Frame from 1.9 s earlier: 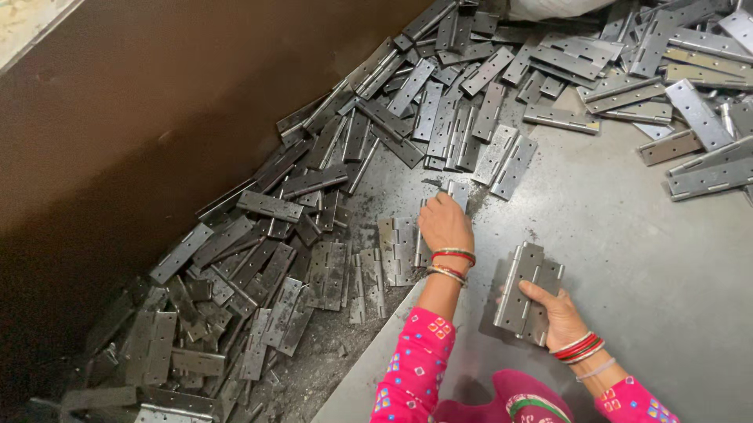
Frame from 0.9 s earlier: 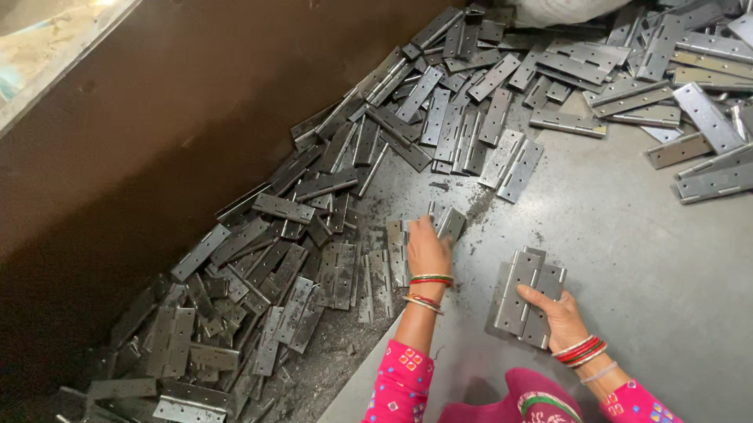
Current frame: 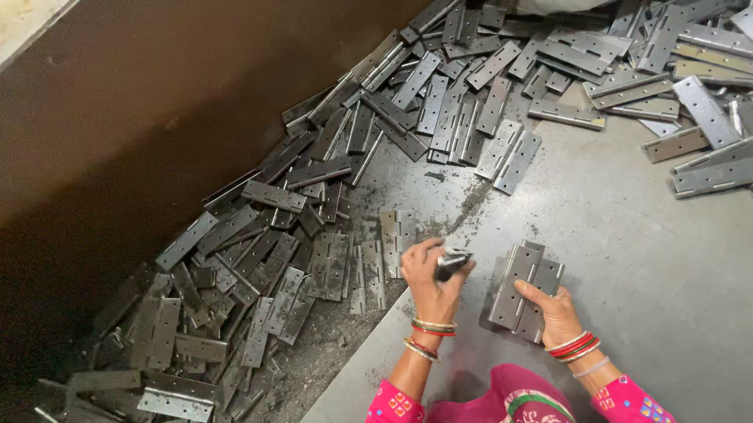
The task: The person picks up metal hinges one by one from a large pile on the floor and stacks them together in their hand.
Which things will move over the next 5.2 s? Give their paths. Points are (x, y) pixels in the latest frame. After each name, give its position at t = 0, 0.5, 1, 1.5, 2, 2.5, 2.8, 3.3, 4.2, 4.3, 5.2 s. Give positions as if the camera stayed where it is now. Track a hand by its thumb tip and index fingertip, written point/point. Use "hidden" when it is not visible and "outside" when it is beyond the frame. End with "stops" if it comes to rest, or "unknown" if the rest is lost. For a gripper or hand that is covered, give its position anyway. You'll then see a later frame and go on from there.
stack of metal hinges: (525, 293) (524, 292) (523, 299) (524, 302) (522, 304) (523, 305) (525, 305) (520, 301) outside outside hidden
steel hinge: (452, 264) (433, 286) (440, 277) (541, 310) (538, 310) (539, 311) (541, 311) (537, 308) hidden hidden hidden
steel hinge: (397, 242) (397, 242) (397, 242) (397, 242) (391, 251) (395, 259) (398, 255) (408, 222) (498, 293) (506, 292) (495, 297)
steel hinge: (367, 276) (367, 276) (367, 276) (367, 276) (367, 276) (367, 276) (367, 276) (367, 276) (367, 276) (367, 276) (362, 250)
left hand: (473, 265)/(453, 252) (454, 279)/(443, 265) (459, 285)/(451, 279) (432, 253)/(410, 246) (406, 220)/(394, 204) (413, 235)/(394, 210) (406, 237)/(387, 216) (394, 214)/(383, 209) (473, 265)/(471, 269) (492, 273)/(490, 273) (363, 274)/(347, 276)
right hand: (520, 281)/(517, 270) (518, 282)/(517, 271) (519, 285)/(516, 271) (523, 292)/(517, 278) (519, 293)/(514, 275) (521, 294)/(516, 275) (522, 293)/(516, 276) (517, 289)/(510, 274) (529, 295)/(535, 243) (492, 311)/(500, 265) (485, 294)/(486, 285)

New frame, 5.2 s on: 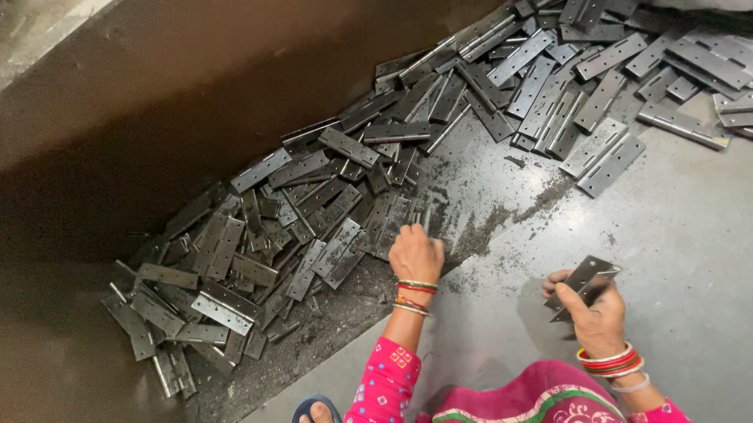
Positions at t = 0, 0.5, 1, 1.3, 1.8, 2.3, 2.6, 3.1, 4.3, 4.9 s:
steel hinge: (581, 288) (577, 297) (574, 300) (579, 294) (581, 312) (538, 314) (549, 320) (542, 313) hidden hidden
steel hinge: (421, 220) (405, 230) (441, 246) (477, 259) (471, 282) (490, 248) (559, 319) (553, 317) hidden hidden
steel hinge: (384, 226) (384, 226) (384, 226) (384, 226) (384, 226) (384, 226) (391, 217) (380, 213) (546, 320) (546, 320)
steel hinge: hidden hidden hidden hidden hidden hidden hidden hidden (385, 212) (368, 215)
left hand: (434, 237)/(418, 235) (408, 217)/(402, 210) (439, 246)/(444, 225) (476, 259)/(483, 232) (449, 241)/(455, 249) (480, 250)/(473, 241) (380, 218)/(365, 217) (370, 219)/(367, 215) (394, 204)/(388, 204) (363, 214)/(361, 213)
right hand: (563, 285)/(566, 276) (560, 296)/(563, 289) (559, 297)/(562, 290) (566, 291)/(569, 283) (563, 288)/(557, 282) (533, 290)/(517, 288) (537, 301)/(530, 295) (532, 298)/(527, 291) (526, 303)/(523, 300) (529, 301)/(523, 298)

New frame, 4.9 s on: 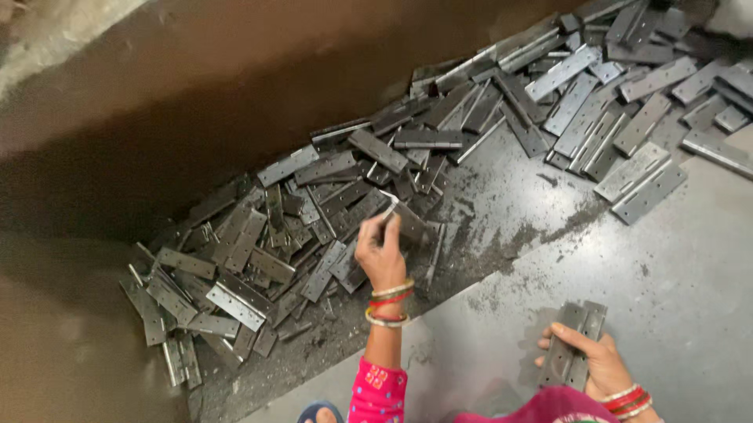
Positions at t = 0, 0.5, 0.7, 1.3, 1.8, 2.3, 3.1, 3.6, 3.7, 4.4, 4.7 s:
steel hinge: (404, 220) (564, 342) (569, 345) (563, 349) (557, 348) (561, 352) (561, 348) (546, 352) (542, 353) (589, 350) (584, 346)
steel hinge: (435, 250) (435, 250) (435, 250) (438, 240) (438, 239) (446, 240) (417, 227) (429, 277) (439, 284) (528, 245) (422, 249)
left hand: (399, 219)/(396, 218) (507, 271)/(504, 270) (446, 247)/(424, 242) (455, 250)/(443, 239) (449, 256)/(430, 239) (450, 257)/(433, 241) (415, 232)/(410, 224) (414, 254)/(425, 259) (433, 262)/(440, 260) (532, 252)/(520, 250) (431, 250)/(419, 254)
right hand: (562, 325)/(555, 322) (558, 328)/(548, 316) (560, 332)/(551, 323) (553, 335)/(546, 325) (548, 337)/(543, 326) (552, 341)/(545, 327) (550, 337)/(543, 325) (540, 346)/(533, 338) (535, 344)/(528, 337) (588, 337)/(577, 329) (581, 333)/(576, 324)

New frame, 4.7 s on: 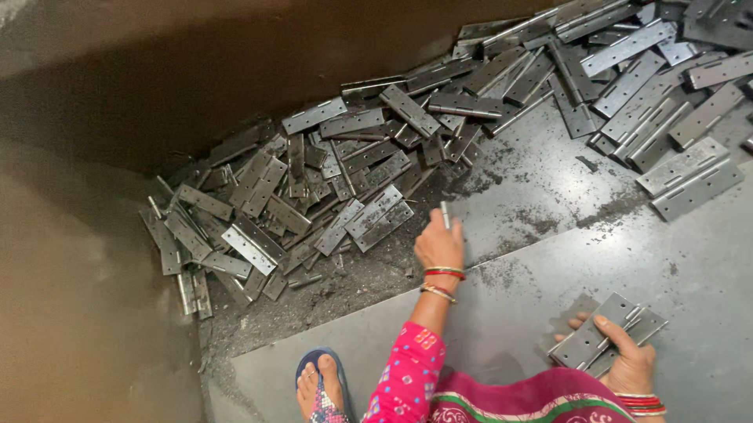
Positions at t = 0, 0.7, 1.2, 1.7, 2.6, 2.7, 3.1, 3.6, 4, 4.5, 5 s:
steel hinge: (601, 335) (593, 336) (585, 335) (588, 339) (588, 338) (581, 337) hidden hidden hidden hidden hidden
steel hinge: (446, 217) (381, 244) (393, 249) (409, 244) (412, 230) (457, 247) (572, 333) (573, 332) (571, 328) (571, 333) hidden
steel hinge: (379, 217) (379, 217) (379, 217) (379, 217) (379, 217) (379, 217) (377, 212) (372, 213) (404, 210) (526, 277) (566, 329)
left hand: (456, 219)/(442, 222) (390, 247)/(378, 248) (403, 242)/(393, 241) (417, 234)/(414, 231) (429, 231)/(418, 229) (472, 256)/(457, 247) (389, 224)/(375, 214) (369, 206)/(366, 201) (386, 221)/(380, 215) (521, 285)/(509, 273) (510, 271)/(505, 264)
right hand: (601, 322)/(596, 312) (590, 322)/(587, 312) (585, 320)/(581, 312) (587, 319)/(581, 311) (588, 317)/(582, 312) (584, 314)/(571, 309) (562, 318)/(554, 308) (565, 319)/(555, 311) (563, 316)/(557, 307) (592, 308)/(564, 292) (567, 321)/(569, 299)

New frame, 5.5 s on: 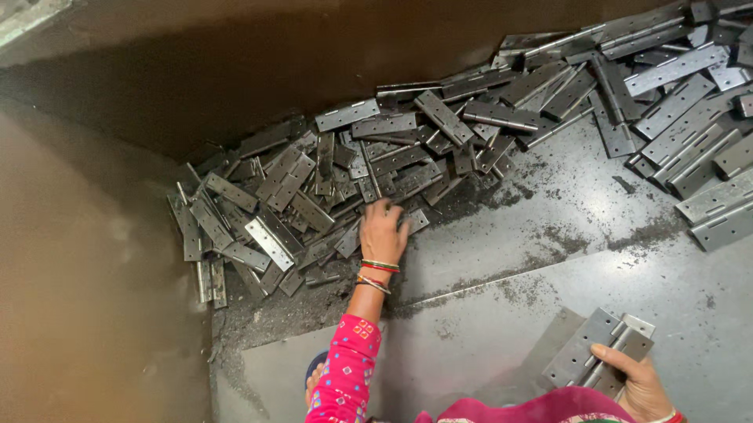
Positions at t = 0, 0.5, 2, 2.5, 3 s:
steel hinge: (406, 226) (394, 214) (612, 364) (606, 362) (607, 360)
steel hinge: (352, 236) (352, 236) (352, 236) (361, 230) (445, 227)
left hand: (411, 222)/(401, 207) (409, 221)/(405, 213) (471, 250)/(459, 241) (374, 228)/(362, 216) (428, 232)/(424, 224)

